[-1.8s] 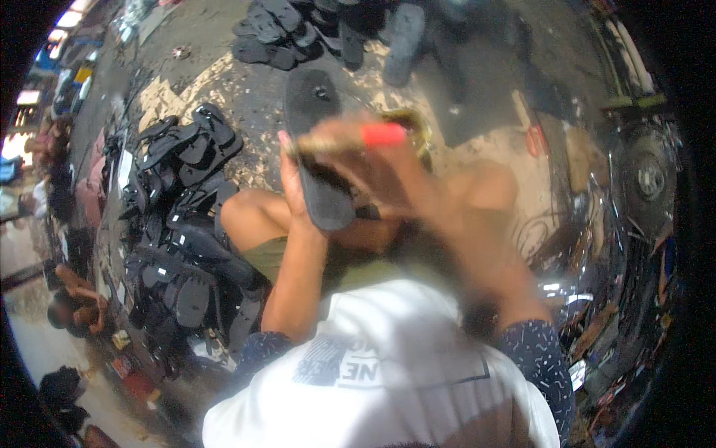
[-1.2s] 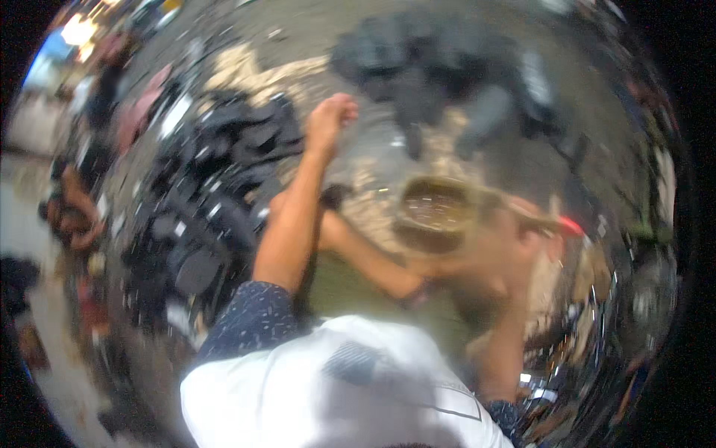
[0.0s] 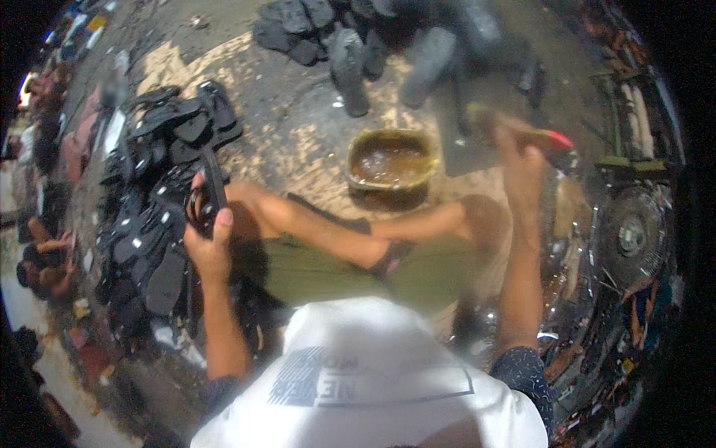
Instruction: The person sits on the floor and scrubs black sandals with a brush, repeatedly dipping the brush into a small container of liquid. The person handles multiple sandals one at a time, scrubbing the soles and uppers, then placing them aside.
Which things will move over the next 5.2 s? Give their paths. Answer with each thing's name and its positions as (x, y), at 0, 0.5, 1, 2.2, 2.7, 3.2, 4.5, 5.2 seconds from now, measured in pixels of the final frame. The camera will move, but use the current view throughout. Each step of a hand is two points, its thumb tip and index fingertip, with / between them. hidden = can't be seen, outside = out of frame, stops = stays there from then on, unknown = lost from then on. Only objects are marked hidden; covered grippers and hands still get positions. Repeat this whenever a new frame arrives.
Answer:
red-tipped wooden brush: (519, 132) (341, 137) (453, 135) (507, 190) (476, 142) (443, 131) (428, 153) (342, 167)
black sandal: (210, 193) (308, 225) (317, 241) (344, 68) hidden hidden hidden hidden
black sandal: hidden hidden hidden hidden (176, 213) (253, 227) (312, 223) (325, 172)
left hand: (229, 211)/(212, 189) (252, 193)/(283, 186) (270, 235)/(319, 218) (329, 57)/(334, 58) (196, 225)/(168, 232) (265, 244)/(242, 216) (272, 224)/(319, 207) (284, 155)/(321, 143)
right hand: (491, 133)/(493, 127) (313, 172)/(315, 151) (415, 136)/(411, 133) (472, 195)/(483, 178) (458, 144)/(456, 133) (428, 148)/(425, 135) (392, 164)/(390, 160) (330, 201)/(322, 182)

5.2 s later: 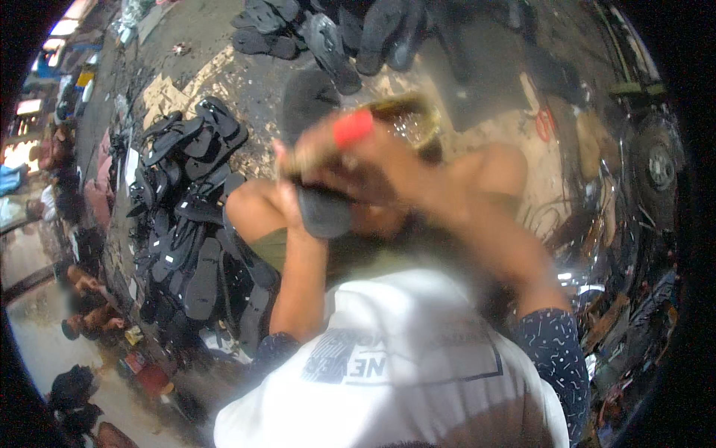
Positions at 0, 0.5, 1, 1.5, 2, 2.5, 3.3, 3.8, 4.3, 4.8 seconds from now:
red-tipped wooden brush: (324, 141) (463, 162) (539, 116) (477, 77) (417, 85) (356, 118) (397, 106) (465, 100) (370, 170) (345, 89)
black sandal: (315, 151) (390, 106) hidden hidden hidden hidden hidden hidden hidden hidden
black sandal: hidden hidden hidden (197, 205) (241, 210) (306, 188) (319, 217) (304, 175) (289, 118) (330, 138)
left hand: (273, 145)/(305, 124) (368, 75)/(405, 80) (311, 93)/(314, 85) (206, 208)/(185, 216) (259, 223)/(227, 201) (258, 179)/(292, 159) (274, 216)/(320, 189) (272, 182)/(306, 167) (255, 129)/(291, 106) (282, 127)/(315, 106)
right hand: (321, 177)/(308, 161) (435, 186)/(432, 163) (509, 116)/(510, 105) (449, 81)/(453, 80) (407, 110)/(406, 95) (339, 132)/(341, 121) (381, 121)/(388, 111) (453, 98)/(458, 92) (343, 194)/(335, 174) (334, 151)/(326, 134)

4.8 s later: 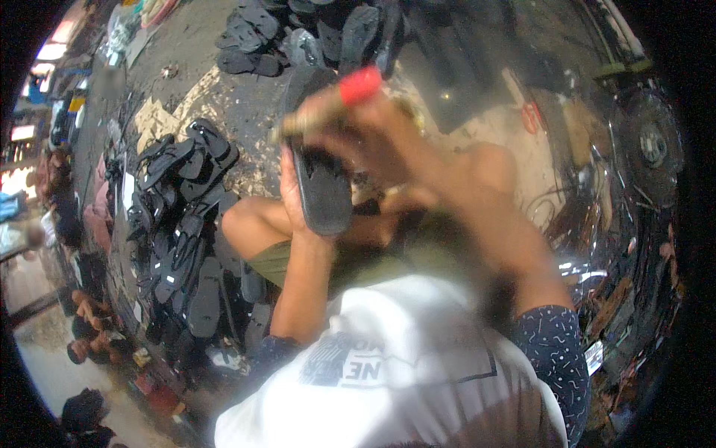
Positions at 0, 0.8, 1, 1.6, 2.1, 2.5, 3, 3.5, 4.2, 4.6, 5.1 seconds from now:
red-tipped wooden brush: (327, 104) (557, 133) (513, 99) (381, 120) (455, 104) (345, 123) (329, 132) (378, 113) (363, 138) (349, 181) (522, 160)
black sandal: (318, 151) (367, 43) hidden hidden hidden hidden hidden hidden hidden hidden hidden
black sandal: hidden hidden hidden (179, 243) (275, 221) (294, 206) (306, 200) (324, 233) (290, 136) (282, 125) (385, 87)
left hand: (271, 143)/(301, 121) (375, 61)/(385, 67) (229, 179)/(247, 193) (160, 258)/(159, 254) (289, 235)/(257, 207) (246, 194)/(275, 169) (256, 191)/(292, 158) (293, 248)/(328, 224) (262, 144)/(299, 117) (263, 134)/(304, 113) (366, 65)/(392, 67)
right hand: (320, 164)/(310, 149) (528, 132)/(532, 120) (501, 105)/(494, 110) (389, 127)/(394, 115) (464, 102)/(461, 89) (329, 140)/(330, 124) (309, 156)/(310, 133) (384, 119)/(384, 103) (340, 174)/(332, 154) (324, 189)/(315, 166) (478, 174)/(485, 152)

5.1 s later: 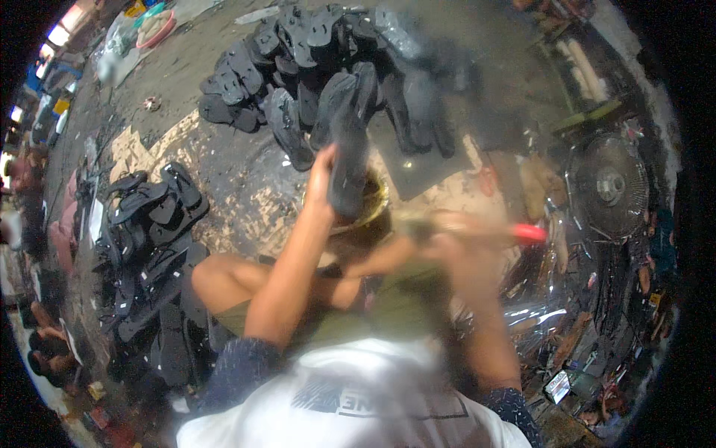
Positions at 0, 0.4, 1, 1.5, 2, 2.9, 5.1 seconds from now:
red-tipped wooden brush: (470, 228) (484, 184) (370, 175) (398, 181) (299, 209) (301, 197) (479, 215)
black sandal: hidden hidden (172, 348) (221, 301) (251, 277) (273, 279) (340, 103)
left hand: (332, 137)/(356, 139) (256, 164)/(272, 176) (170, 357)/(161, 348) (221, 320)/(205, 299) (209, 271)/(232, 248) (227, 275)/(258, 247) (306, 93)/(325, 98)
right hand: (429, 244)/(436, 224) (454, 195)/(462, 178) (372, 182)/(376, 172) (396, 184)/(398, 172) (283, 230)/(283, 212) (292, 224)/(291, 206) (443, 222)/(453, 200)

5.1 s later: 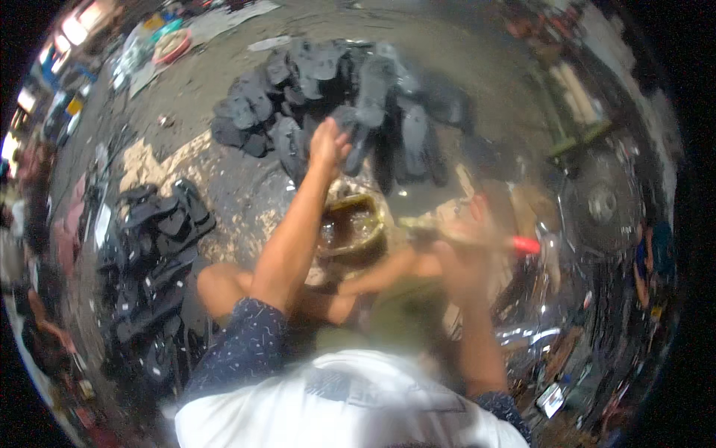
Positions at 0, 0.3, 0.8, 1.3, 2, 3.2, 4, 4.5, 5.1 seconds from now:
red-tipped wooden brush: (470, 235) (457, 199) (421, 189) (365, 196) (360, 180) (357, 196) (319, 259) (316, 221) (534, 235)
black sandal: hidden hidden (181, 286) (187, 301) (244, 284) (284, 307) (263, 219) (288, 225) (421, 131)
left hand: (326, 120)/(343, 126) (227, 235)/(241, 249) (204, 288)/(195, 280) (186, 333)/(187, 323) (210, 271)/(234, 256) (256, 313)/(287, 295) (243, 223)/(276, 212) (259, 222)/(291, 215) (420, 138)/(425, 153)
right hand: (437, 241)/(447, 222) (432, 209)/(437, 196) (392, 203)/(394, 191) (358, 210)/(356, 200) (334, 197)/(335, 193) (356, 209)/(354, 194) (304, 269)/(297, 256) (312, 248)/(302, 236) (512, 237)/(520, 222)

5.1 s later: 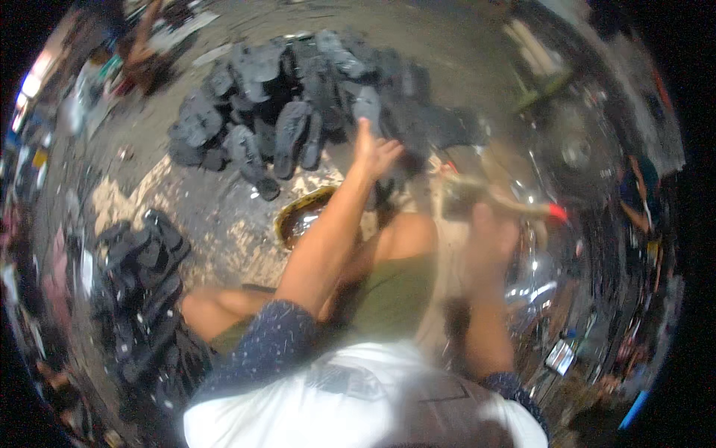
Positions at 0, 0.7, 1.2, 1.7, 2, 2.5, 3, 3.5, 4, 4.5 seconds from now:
red-tipped wooden brush: (501, 200) (406, 170) (349, 190) (353, 187) (366, 164) (266, 241) (318, 208) (382, 165) (285, 259) (274, 257)
black sandal: hidden (103, 283) (149, 312) (218, 306) (231, 291) (256, 294) (272, 318) (246, 259) (247, 238) (260, 239)
left hand: (368, 124)/(377, 137) (97, 276)/(88, 288) (178, 348)/(145, 339) (232, 324)/(191, 299) (205, 293)/(222, 273) (212, 299)/(229, 270) (237, 318)/(269, 296) (223, 264)/(243, 247) (220, 237)/(243, 221) (234, 237)/(271, 226)
right hand: (478, 208)/(484, 191) (387, 181)/(393, 187) (334, 208)/(346, 202) (354, 200)/(352, 188) (338, 180)/(339, 179) (253, 264)/(245, 248) (310, 220)/(319, 208) (359, 196)/(364, 190) (272, 279)/(262, 264) (282, 267)/(269, 265)

